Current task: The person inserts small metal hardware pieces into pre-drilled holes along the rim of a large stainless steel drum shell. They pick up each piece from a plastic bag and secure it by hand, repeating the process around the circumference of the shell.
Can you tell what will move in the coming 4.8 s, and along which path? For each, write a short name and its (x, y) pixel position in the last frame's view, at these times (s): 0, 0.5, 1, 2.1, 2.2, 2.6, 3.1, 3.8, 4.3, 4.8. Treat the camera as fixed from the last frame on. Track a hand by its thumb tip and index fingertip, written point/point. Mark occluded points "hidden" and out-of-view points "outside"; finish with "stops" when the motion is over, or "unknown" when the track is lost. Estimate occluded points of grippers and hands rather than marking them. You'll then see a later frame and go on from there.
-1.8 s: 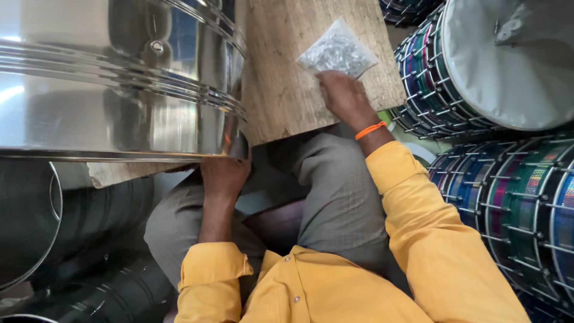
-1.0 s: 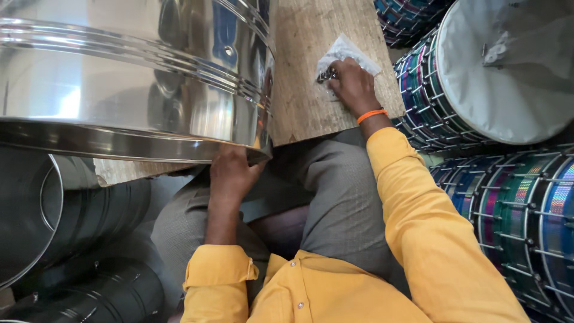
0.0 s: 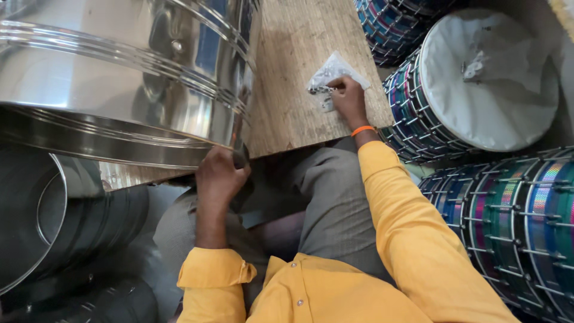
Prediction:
large stainless steel drum shell: (130, 76) (138, 72) (119, 48) stops
small metal eye lug: (328, 89) (317, 90) (253, 147) (232, 156) (229, 146) (196, 139) (226, 126) (234, 126) (232, 130) (234, 134)
left hand: (247, 163)/(232, 156) (262, 169)/(235, 147) (253, 163)/(249, 154) (230, 164)/(224, 152) (219, 160)/(213, 151) (187, 150)/(179, 142) (221, 136)/(216, 124) (222, 138)/(216, 129) (227, 142)/(220, 132) (231, 145)/(225, 137)
right hand: (336, 89)/(330, 81) (324, 92)/(324, 83) (260, 142)/(257, 138) (240, 158)/(238, 149) (232, 157)/(224, 142) (225, 131)/(212, 128) (231, 128)/(227, 123) (233, 133)/(232, 122) (236, 131)/(237, 123) (238, 135)/(239, 136)

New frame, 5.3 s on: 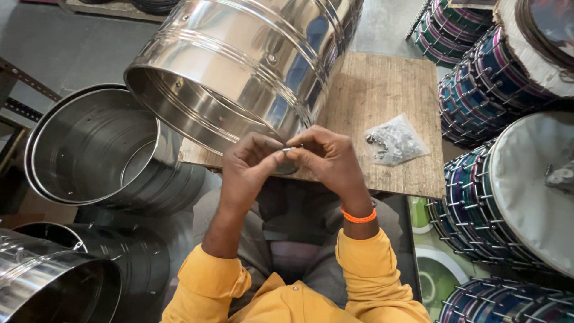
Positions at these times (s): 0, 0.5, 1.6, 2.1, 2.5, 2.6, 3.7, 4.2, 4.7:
large stainless steel drum shell: (242, 66) (242, 66) (226, 78) (223, 75) (228, 73) (230, 74) (239, 71) stops
small metal eye lug: (290, 149) (294, 151) (318, 118) (311, 116) (308, 116) (307, 117) (318, 126) (318, 126) (312, 124)
left hand: (279, 154)/(278, 147) (279, 156)/(278, 149) (265, 126)/(264, 125) (287, 118)/(287, 113) (291, 119)/(289, 113) (297, 118)/(297, 112) (308, 128)/(307, 120) (306, 127)/(311, 119) (309, 122)/(310, 117)
right hand: (293, 152)/(291, 145) (293, 156)/(293, 148) (323, 121)/(323, 115) (316, 121)/(318, 113) (312, 120)/(314, 112) (311, 120)/(314, 113) (324, 129)/(322, 124) (321, 130)/(319, 120) (314, 122)/(317, 131)

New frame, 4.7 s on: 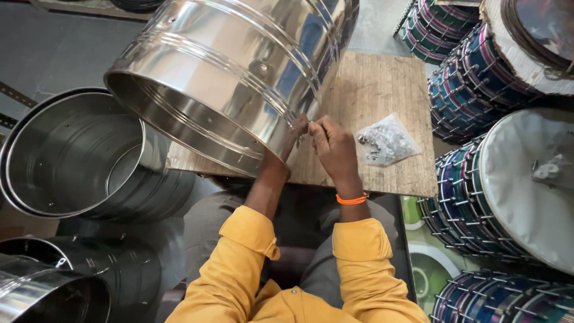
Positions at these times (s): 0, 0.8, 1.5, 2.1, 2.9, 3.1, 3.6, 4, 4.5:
left hand: (304, 123)/(304, 118) (289, 154)/(309, 124) (300, 125)/(307, 113) (293, 143)/(302, 118) (290, 153)/(305, 122) (287, 161)/(305, 125) (306, 134)/(311, 119) (303, 133)/(307, 119) (299, 134)/(306, 118)
right hand: (311, 124)/(314, 133) (312, 126)/(313, 132) (313, 131)/(318, 127) (312, 127)/(313, 118) (312, 124)/(313, 131) stops

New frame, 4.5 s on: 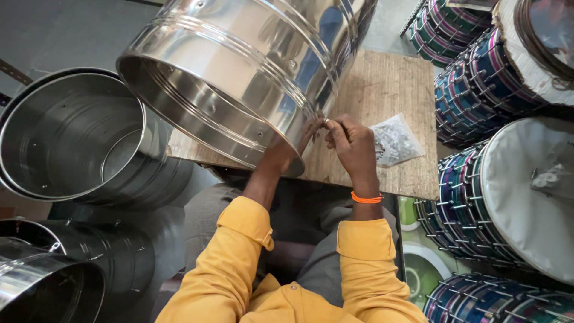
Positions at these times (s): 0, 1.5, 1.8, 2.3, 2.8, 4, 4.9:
large stainless steel drum shell: (247, 70) (240, 70) (246, 69) (246, 68) (242, 73) (249, 99) (263, 103)
small metal eye lug: (326, 120) (325, 117) (327, 118) (327, 119) (328, 119) (302, 110) hidden
left hand: (309, 130)/(316, 114) (314, 118)/(320, 105) (317, 124)/(317, 111) (319, 112)/(322, 113) (302, 119)/(315, 108) (290, 155)/(270, 126) (297, 162)/(290, 144)
right hand: (331, 122)/(328, 127) (327, 122)/(334, 116) (329, 121)/(333, 119) (333, 114)/(326, 129) (330, 124)/(334, 116) (400, 132)/(398, 129) (382, 145)/(378, 138)

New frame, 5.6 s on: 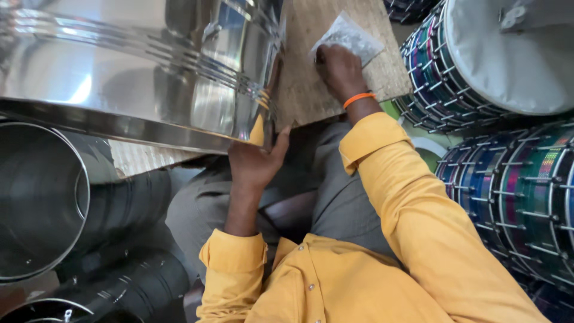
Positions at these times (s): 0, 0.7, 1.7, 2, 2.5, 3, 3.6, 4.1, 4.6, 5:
large stainless steel drum shell: (143, 70) (186, 39) (186, 39) (186, 39) (186, 39) (186, 39) (186, 39) (126, 74) (129, 68) (124, 59)
small metal eye lug: hidden (361, 16) (286, 101) (292, 96) (279, 97) (274, 94) (285, 66) (270, 74) (257, 78) (254, 76)
left hand: (287, 129)/(270, 117) (238, 154)/(234, 151) (287, 116)/(277, 99) (286, 116)/(281, 94) (281, 114)/(276, 93) (273, 111)/(268, 87) (228, 144)/(220, 120) (214, 100)/(207, 90) (251, 83)/(251, 73) (247, 85)/(247, 73)
right hand: (319, 62)/(321, 57) (371, 21)/(374, 17) (290, 96)/(289, 89) (293, 103)/(292, 87) (284, 95)/(281, 93) (281, 97)/(283, 92) (297, 67)/(292, 61) (277, 77)/(277, 72) (264, 79)/(261, 69) (259, 78)/(259, 70)

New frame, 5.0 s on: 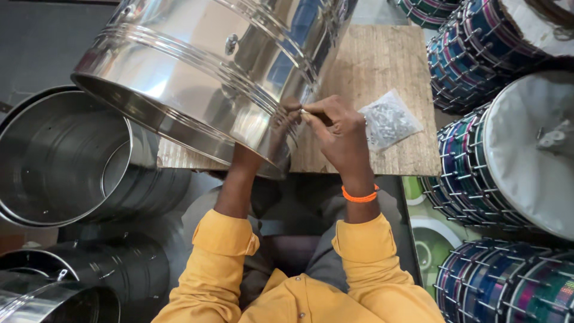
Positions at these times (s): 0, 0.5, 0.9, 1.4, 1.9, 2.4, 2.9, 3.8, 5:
large stainless steel drum shell: (213, 72) (224, 71) (227, 63) (221, 62) (226, 61) (225, 64) (224, 68) stops
right hand: (307, 114)/(309, 108) (310, 115)/(309, 107) (309, 114)/(308, 106) (307, 113)/(310, 109) (317, 118)/(317, 108) (310, 113)/(312, 112) (305, 106)/(309, 106) (295, 110)/(302, 114) (300, 114)/(304, 109)

